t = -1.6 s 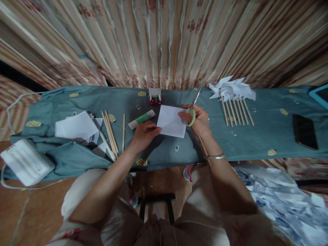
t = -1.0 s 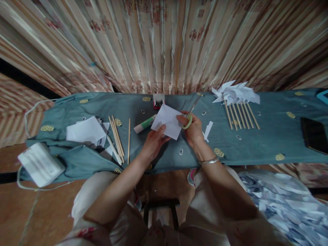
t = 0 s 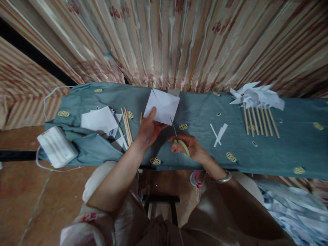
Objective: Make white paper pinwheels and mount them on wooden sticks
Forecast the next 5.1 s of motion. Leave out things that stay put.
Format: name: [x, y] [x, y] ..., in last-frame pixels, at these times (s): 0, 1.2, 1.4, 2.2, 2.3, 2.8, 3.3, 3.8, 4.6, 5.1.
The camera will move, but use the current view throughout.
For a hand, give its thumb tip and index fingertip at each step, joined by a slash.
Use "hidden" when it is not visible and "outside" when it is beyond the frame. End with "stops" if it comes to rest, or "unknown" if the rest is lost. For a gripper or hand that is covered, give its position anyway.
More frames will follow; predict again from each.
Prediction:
white paper square: [162, 107] [165, 109] [167, 110] [168, 111] [168, 112] [169, 112] [169, 112] [164, 109] [181, 131] [182, 125]
green-handled scissors: [177, 138] [177, 137] [177, 138] [178, 137] [178, 137] [179, 138] [179, 137] [178, 141] [205, 125] [204, 125]
left hand: [157, 106]/[160, 106] [159, 108]/[161, 110] [160, 109]/[162, 110] [161, 111]/[164, 112] [162, 111]/[164, 112] [162, 111]/[165, 113] [162, 112]/[164, 110] [156, 109]/[159, 108] [179, 125]/[178, 128] [172, 115]/[180, 118]
right hand: [170, 146]/[169, 143] [169, 149]/[171, 143] [169, 147]/[171, 144] [170, 146]/[172, 143] [170, 146]/[172, 142] [170, 145]/[172, 144] [170, 145]/[173, 144] [171, 151]/[174, 150] [192, 134]/[194, 129] [190, 131]/[194, 127]

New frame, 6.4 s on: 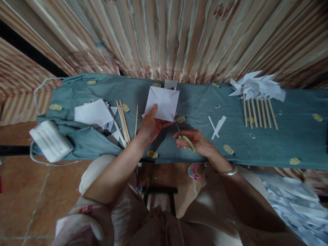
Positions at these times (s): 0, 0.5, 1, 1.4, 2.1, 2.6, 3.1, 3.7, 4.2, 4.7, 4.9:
white paper square: [163, 104] [165, 107] [164, 107] [164, 107] [167, 109] [167, 110] [168, 111] [167, 111] [163, 108] [179, 129] [184, 135]
green-handled scissors: [181, 134] [180, 135] [180, 134] [180, 134] [180, 134] [180, 133] [180, 133] [180, 133] [186, 134] [203, 121] [206, 124]
left hand: [158, 103]/[166, 102] [159, 108]/[167, 104] [159, 108]/[167, 103] [160, 107]/[166, 104] [162, 109]/[169, 106] [162, 110]/[171, 108] [163, 111]/[171, 108] [162, 111]/[171, 108] [158, 108]/[167, 107] [172, 124]/[180, 123] [176, 132]/[187, 137]
right hand: [174, 142]/[175, 140] [174, 142]/[174, 142] [174, 144]/[174, 140] [174, 144]/[174, 140] [174, 144]/[174, 139] [173, 144]/[175, 139] [173, 142]/[175, 139] [173, 142]/[176, 140] [179, 143]/[183, 137] [205, 130]/[210, 120] [207, 129]/[208, 124]

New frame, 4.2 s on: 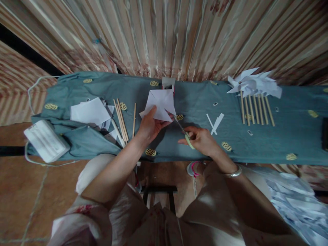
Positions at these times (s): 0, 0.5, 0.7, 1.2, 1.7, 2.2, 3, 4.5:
white paper square: [160, 105] [177, 126] [181, 131] [183, 131] [181, 129] [180, 129] stops
green-handled scissors: [184, 132] [201, 118] [203, 121] [207, 122] stops
green and white glue stick: hidden [155, 109] [155, 109] [155, 109] [155, 109] [155, 109] [155, 109] [189, 114]
white glue stick cap: [142, 115] [142, 115] [142, 115] [142, 115] [142, 115] [142, 115] [142, 115] [171, 127]
left hand: [155, 106]/[165, 105] [170, 122]/[178, 121] [174, 130]/[185, 135] [178, 143]/[183, 138] [174, 140]/[176, 135] [168, 142]/[169, 139] [159, 137]/[161, 135] [177, 121]/[178, 126]
right hand: [177, 140]/[182, 135] [203, 128]/[208, 117] [205, 127]/[206, 122] [180, 126]/[183, 116] [180, 126]/[180, 119] [187, 123]/[185, 117] [193, 117]/[188, 115] [185, 110]/[183, 116]

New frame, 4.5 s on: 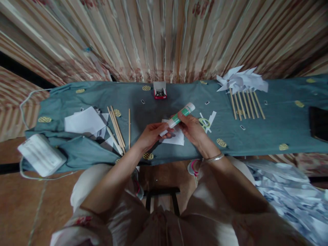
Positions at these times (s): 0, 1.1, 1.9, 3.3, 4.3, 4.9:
green and white glue stick: [180, 116] [183, 119] [180, 120] [177, 121] [175, 124] [179, 121]
white glue stick cap: [165, 130] [148, 125] stops
left hand: [170, 124]/[172, 128] [171, 144]/[174, 136] stops
right hand: [177, 113]/[176, 119] [174, 127]/[180, 127] [172, 129]/[179, 129] [171, 131]/[175, 129] [170, 134]/[176, 133] [173, 131]/[178, 129]

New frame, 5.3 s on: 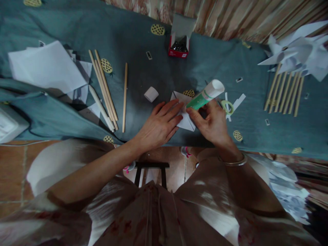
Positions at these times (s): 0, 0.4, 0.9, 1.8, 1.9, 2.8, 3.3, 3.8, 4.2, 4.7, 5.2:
green and white glue stick: [205, 96] [215, 93] [203, 96] [204, 101] [203, 101] [199, 102] [198, 98] [202, 96] [204, 98] [203, 101] [221, 92]
left hand: [178, 128]/[182, 120] [178, 128]/[182, 118] [177, 128]/[182, 118] [178, 135]/[189, 122] [179, 137]/[188, 122] stops
right hand: [187, 109]/[193, 109] [196, 102]/[198, 105] [186, 108]/[192, 109] [188, 113]/[192, 110] [187, 113]/[192, 110] [183, 115]/[189, 113] [182, 111]/[188, 111] [186, 108]/[192, 109] [187, 110]/[194, 111] [187, 113]/[194, 114] [205, 99]/[203, 106]

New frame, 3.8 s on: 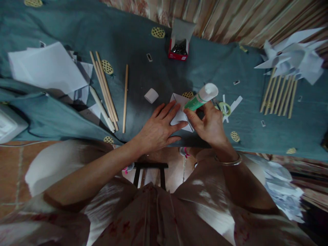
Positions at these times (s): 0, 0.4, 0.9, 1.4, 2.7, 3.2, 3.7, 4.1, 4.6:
green and white glue stick: [201, 98] [203, 100] [202, 103] [219, 95] [197, 88] [195, 90] [194, 90] [187, 92] [159, 84]
white glue stick cap: [151, 96] [151, 96] [151, 96] [151, 96] [163, 96] [164, 96] [165, 97] [162, 100] [142, 88]
right hand: [186, 110]/[191, 110] [187, 112]/[193, 113] [187, 115]/[193, 115] [204, 101]/[202, 107] [196, 87]/[193, 90] [193, 89]/[191, 90] [192, 90]/[188, 92] [179, 92]/[177, 95] [198, 107]/[191, 105]

